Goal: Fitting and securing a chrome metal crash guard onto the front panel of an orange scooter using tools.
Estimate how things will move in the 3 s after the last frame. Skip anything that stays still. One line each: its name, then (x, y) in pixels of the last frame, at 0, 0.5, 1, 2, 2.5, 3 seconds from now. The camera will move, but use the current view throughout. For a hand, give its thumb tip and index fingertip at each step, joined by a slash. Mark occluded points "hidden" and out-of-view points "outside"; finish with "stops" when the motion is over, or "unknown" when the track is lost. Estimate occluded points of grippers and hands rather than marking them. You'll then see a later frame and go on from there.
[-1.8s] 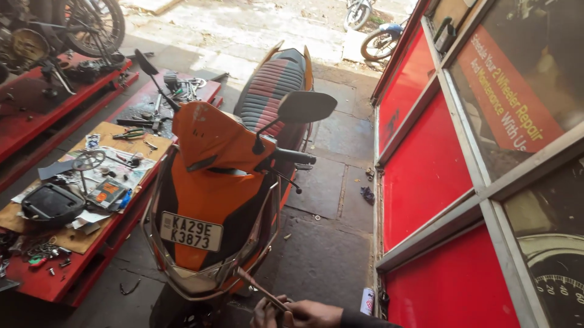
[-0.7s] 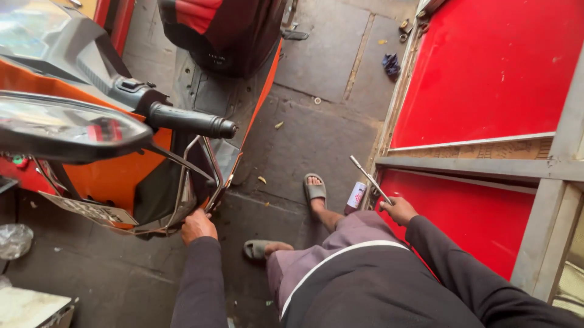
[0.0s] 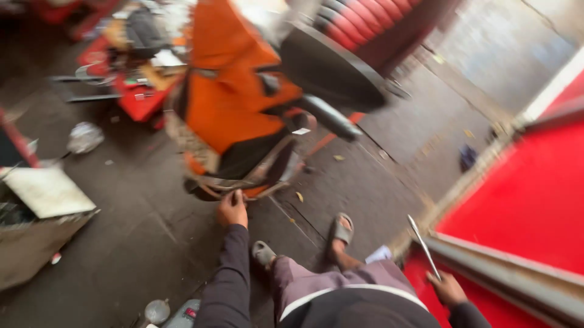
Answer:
T-handle socket wrench: (426, 252) hidden hidden hidden hidden (383, 297)
chrome tubular crash guard: (269, 169) (290, 172) (280, 171) (275, 160) (292, 143) (258, 173)
left hand: (246, 194)/(245, 193) (241, 188)/(244, 184) (230, 203)/(215, 189) (251, 193)/(237, 184) (254, 189)/(247, 178) (259, 210)/(242, 195)

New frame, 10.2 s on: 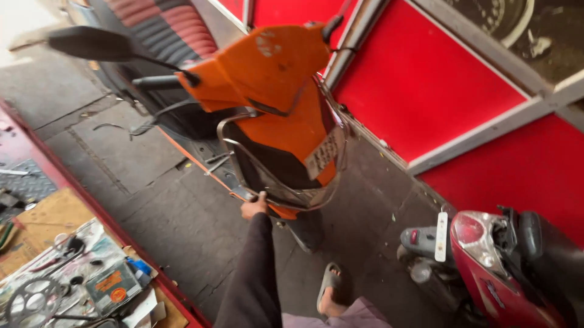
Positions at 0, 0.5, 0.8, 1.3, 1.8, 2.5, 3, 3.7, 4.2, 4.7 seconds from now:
small chrome mounting bracket: (449, 251) (477, 232) (492, 221) (465, 145) (408, 59) (373, 52) (327, 72) (335, 115) stops
chrome tubular crash guard: (278, 187) (263, 193) (313, 191) (316, 139) (308, 142) (320, 130) (318, 152) (315, 122) (323, 105) (318, 109)
left hand: (264, 195)/(256, 198) (256, 195)/(246, 203) (276, 211)/(274, 220) (354, 138)/(333, 133) (346, 154)/(332, 150) (352, 115)/(340, 123) (344, 129)/(339, 147) (349, 120)/(347, 126) (344, 112)/(345, 112) (343, 116)/(345, 116)

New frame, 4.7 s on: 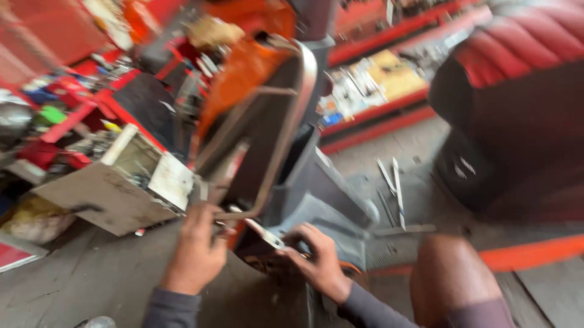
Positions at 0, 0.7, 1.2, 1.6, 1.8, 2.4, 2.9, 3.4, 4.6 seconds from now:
small chrome mounting bracket: (265, 234) (254, 235) (309, 252) (301, 248) (280, 248) (264, 239) (256, 239) (255, 240) (270, 241)
chrome tubular crash guard: (258, 141) (242, 143) (246, 145) (251, 156) (251, 157) (245, 162) (237, 161) (241, 167) (261, 164)
left hand: (232, 231)/(220, 215) (233, 228)/(217, 215) (272, 256)/(229, 219) (245, 252)/(227, 222) (253, 247)/(230, 221) (245, 230)/(227, 220) (232, 226)/(222, 216) (226, 229)/(221, 219) (273, 241)/(232, 216)
right hand: (281, 250)/(287, 238) (269, 262)/(267, 236) (287, 282)/(283, 277) (275, 251)/(274, 251) (261, 248)/(256, 243) (254, 238)/(242, 232) (278, 258)/(294, 230) (273, 257)/(294, 235) (279, 259)/(295, 239)

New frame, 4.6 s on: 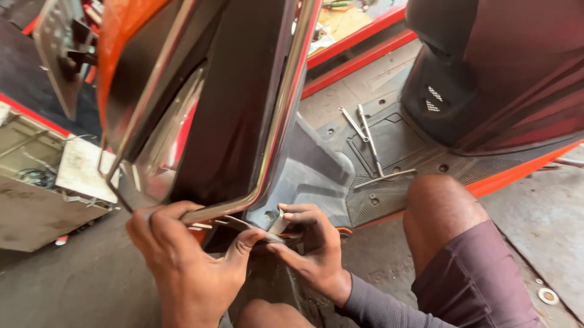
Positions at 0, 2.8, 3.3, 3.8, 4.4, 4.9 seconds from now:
small chrome mounting bracket: (258, 231) (275, 238) (246, 224) (222, 214) (211, 229) (193, 188)
chrome tubular crash guard: (224, 123) hidden hidden (224, 118) (204, 102) (150, 143)
right hand: (271, 248)/(288, 218) (285, 257)/(293, 224) (391, 166)/(385, 156) (411, 180)/(404, 177) (218, 249)/(206, 215) (200, 200)/(183, 181)

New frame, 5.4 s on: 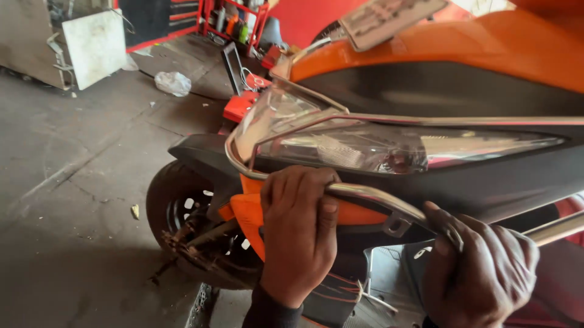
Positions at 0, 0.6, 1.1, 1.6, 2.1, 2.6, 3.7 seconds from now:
small chrome mounting bracket: (451, 237) (437, 236) (405, 228) (399, 249) (392, 277) (402, 263) (362, 266)
chrome tubular crash guard: (401, 164) (389, 172) (393, 170) (481, 167) (512, 183) (506, 183) (403, 201)
left hand: (337, 192)/(335, 175) (389, 225)/(379, 192) (380, 216)/(386, 194) (390, 194)/(390, 185) (415, 225)/(398, 191) (414, 235)/(401, 194) (370, 215)/(345, 193)
right hand: (445, 224)/(441, 208) (439, 227)/(433, 213) (403, 223)/(402, 205) (393, 320)/(393, 294) (380, 283)/(397, 260) (371, 265)/(396, 249) (338, 294)/(377, 281)

